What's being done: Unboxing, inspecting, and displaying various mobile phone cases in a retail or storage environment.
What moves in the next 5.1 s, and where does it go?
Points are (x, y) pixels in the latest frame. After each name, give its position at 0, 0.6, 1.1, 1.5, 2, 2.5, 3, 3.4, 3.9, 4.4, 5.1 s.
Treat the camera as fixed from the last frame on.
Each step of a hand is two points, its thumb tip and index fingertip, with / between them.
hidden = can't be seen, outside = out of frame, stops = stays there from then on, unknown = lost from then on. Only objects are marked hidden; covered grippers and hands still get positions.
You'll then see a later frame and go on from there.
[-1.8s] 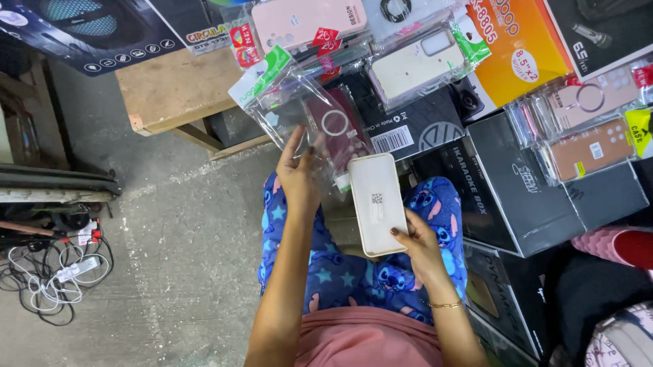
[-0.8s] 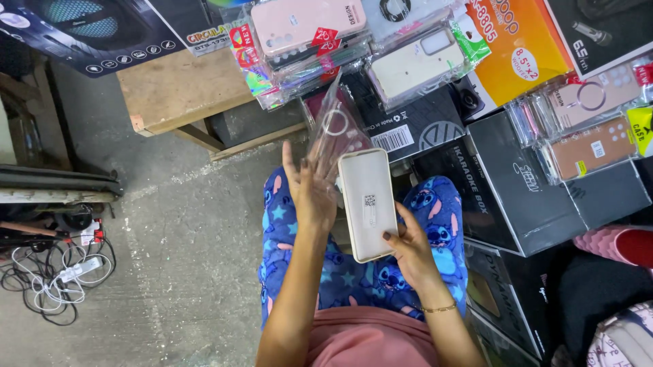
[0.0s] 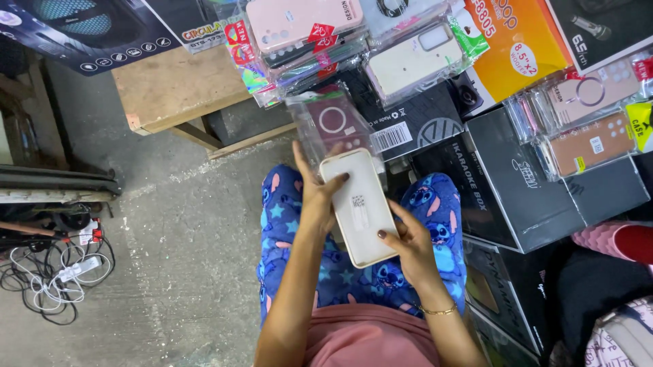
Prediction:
cream phone case: (359, 207) (356, 200) (357, 189) (368, 156) (356, 171) (351, 143) stops
clear sleeve with green header: (332, 138) (333, 138) (339, 128) (365, 153) (356, 171) (351, 141) (351, 138) stops
left hand: (346, 178)/(294, 142) (344, 173)/(341, 146) (350, 182)/(341, 153) (369, 192)/(361, 166) (354, 204)/(351, 178) (325, 185)/(321, 167) (331, 200)/(336, 175) (335, 177)/(338, 175) (333, 169)/(333, 172) (333, 169)/(330, 176) (330, 167)/(326, 176)
right hand: (378, 236)/(385, 203) (379, 227)/(396, 202) (373, 246)/(381, 213) (385, 208)/(409, 173) (380, 210)/(380, 189) (385, 193)/(385, 178) (377, 192)/(376, 183) (381, 176)/(378, 174) (376, 173)/(374, 173) (378, 170)/(377, 176) (373, 166)/(378, 177)

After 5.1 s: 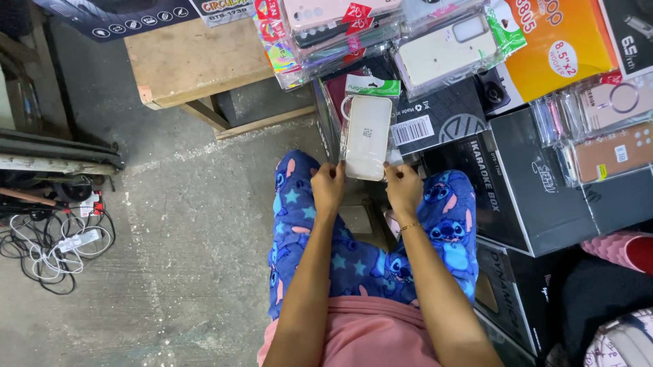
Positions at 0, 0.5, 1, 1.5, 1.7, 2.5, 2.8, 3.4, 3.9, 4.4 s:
cream phone case: (367, 138) (367, 137) (365, 146) (369, 141) (378, 133) (485, 191) (568, 195) (648, 153) (646, 163) (614, 156)
clear sleeve with green header: (367, 131) (367, 130) (365, 138) (369, 130) (379, 124) (493, 184) (579, 191) outside outside (624, 153)
left hand: (341, 161)/(336, 171) (355, 163)/(342, 168) (359, 173)/(357, 171) (355, 167)/(361, 165) (373, 171)/(369, 161) (466, 196)/(469, 183) (546, 190)/(559, 169) (582, 178)/(625, 168) (569, 188)/(608, 175) (439, 188)/(464, 169)
right hand: (385, 163)/(389, 175) (384, 163)/(390, 173) (375, 170)/(377, 179) (382, 167)/(380, 178) (391, 175)/(409, 155) (476, 221)/(486, 206) (536, 225)/(554, 215) (615, 175)/(645, 176) outside (589, 185)/(617, 183)

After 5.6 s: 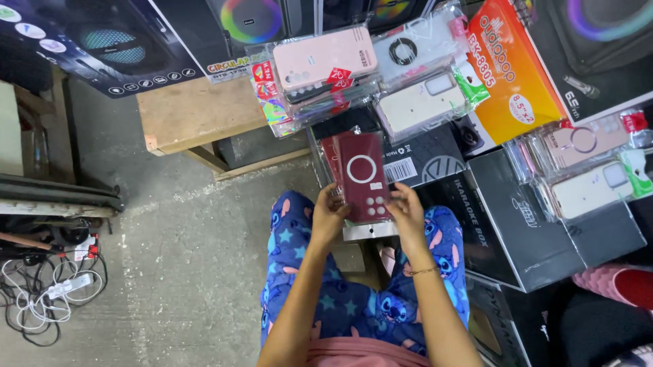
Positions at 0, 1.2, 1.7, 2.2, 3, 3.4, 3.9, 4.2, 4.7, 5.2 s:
maroon phone case with white ring: (363, 177) (371, 174) (416, 178) (417, 185) (406, 198) (402, 194) (391, 185) (356, 169) (353, 168) (350, 168)
clear sleeve with white header: (364, 186) (372, 163) (420, 169) (422, 175) (411, 188) (406, 185) (393, 175) (356, 159) (354, 159) (351, 161)
white foam insert: hidden (371, 174) hidden hidden hidden hidden (399, 175) (356, 169) (353, 168) (350, 168)
left hand: (349, 206)/(338, 185) (360, 211)/(354, 182) (407, 246)/(406, 207) (404, 201)/(392, 162) (386, 217)/(390, 197) (375, 206)/(382, 193) (381, 218)/(384, 188) (353, 195)/(349, 168) stops
right hand: (384, 204)/(392, 185) (388, 219)/(392, 200) (422, 210)/(426, 179) (428, 209)/(425, 184) (423, 207)/(421, 195) (426, 214)/(420, 197) (385, 229)/(390, 203) (396, 227)/(399, 211) (404, 223)/(405, 216) (401, 226)/(406, 223)

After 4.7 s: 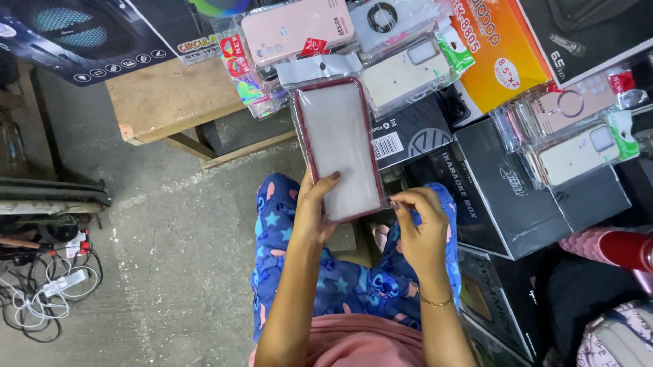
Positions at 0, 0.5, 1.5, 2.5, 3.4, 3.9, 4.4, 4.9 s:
maroon phone case with white ring: (338, 150) (335, 150) (320, 146) (406, 180) (401, 155) (367, 163) (375, 167) (368, 169)
clear sleeve with white header: (336, 141) (332, 143) (317, 138) (248, 148) (324, 144) stops
white foam insert: (338, 150) (335, 150) (320, 146) (406, 180) (401, 155) (391, 158) (381, 162) (369, 167)
left hand: (336, 177)/(333, 151) (335, 176)/(329, 149) (321, 168)/(321, 152) (269, 168)/(258, 150) (351, 173)/(354, 161) (360, 180)/(364, 160) (369, 190)/(368, 171) (369, 186)/(356, 158)
right hand: (393, 203)/(393, 196) (390, 205)/(394, 203) (358, 231)/(357, 219) (455, 206)/(450, 197) (428, 204)/(430, 194) (383, 220)/(387, 204) (387, 213)/(390, 206) (380, 219)/(390, 200)

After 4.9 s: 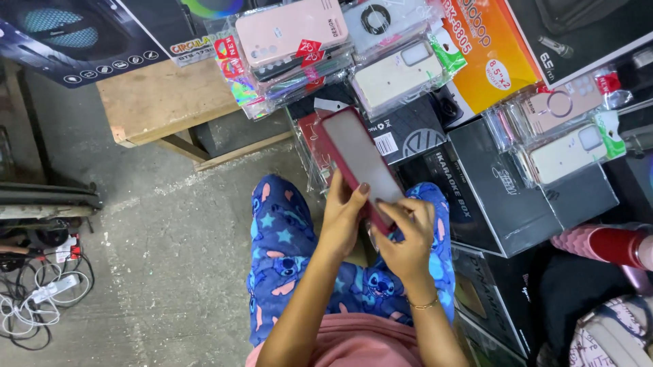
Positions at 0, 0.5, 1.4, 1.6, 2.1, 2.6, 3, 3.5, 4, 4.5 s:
maroon phone case with white ring: (364, 169) (360, 175) (369, 187) (365, 185) (358, 181) (346, 173) (365, 174) (366, 174) (350, 197) (352, 172)
white foam insert: (365, 167) (360, 176) (473, 155) (467, 167) (414, 169) (419, 178) (380, 177) (366, 174) (350, 197) (363, 186)
left hand: (365, 186)/(352, 159) (326, 175)/(349, 172) (338, 179)/(351, 172) (332, 176)/(351, 174) (328, 174)/(344, 171) (313, 171)/(332, 163) (357, 186)/(350, 162) (363, 188)/(351, 164) (306, 173)/(303, 162) (351, 183)/(331, 159)
right hand: (377, 219)/(386, 201) (402, 211)/(417, 195) (480, 193)/(483, 184) (479, 202)/(521, 180) (427, 203)/(483, 175) (433, 209)/(473, 182) (403, 206)/(439, 187) (395, 208)/(417, 183) (391, 220)/(390, 209) (357, 221)/(363, 201)

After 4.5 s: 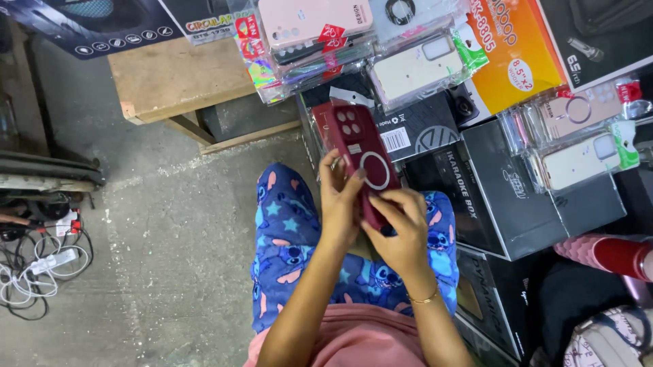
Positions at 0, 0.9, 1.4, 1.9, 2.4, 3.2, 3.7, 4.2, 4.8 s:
maroon phone case with white ring: (365, 163) (406, 164) (399, 174) (379, 180) (416, 220) (398, 187) (381, 167) (391, 188) (393, 193)
clear sleeve with white header: (326, 125) (326, 125) (326, 125) (326, 125) (326, 125) (326, 125) (326, 125) (326, 125) (349, 144)
white foam insert: (374, 178) (401, 157) (406, 173) (412, 190) (418, 209) (395, 178) (382, 161) (391, 188) (393, 193)
left hand: (363, 174)/(344, 149) (388, 198)/(397, 175) (385, 191)/(395, 174) (349, 157)/(356, 137) (399, 242)/(401, 220) (356, 165)/(341, 139) (383, 183)/(373, 153) (356, 174)/(358, 164) (328, 175)/(331, 167)
right hand: (368, 213)/(376, 193) (383, 216)/(404, 177) (391, 217)/(405, 176) (387, 218)/(399, 178) (411, 200)/(412, 195) (431, 203)/(439, 192) (384, 215)/(393, 203) (399, 208)/(402, 193) (402, 210)/(405, 200)

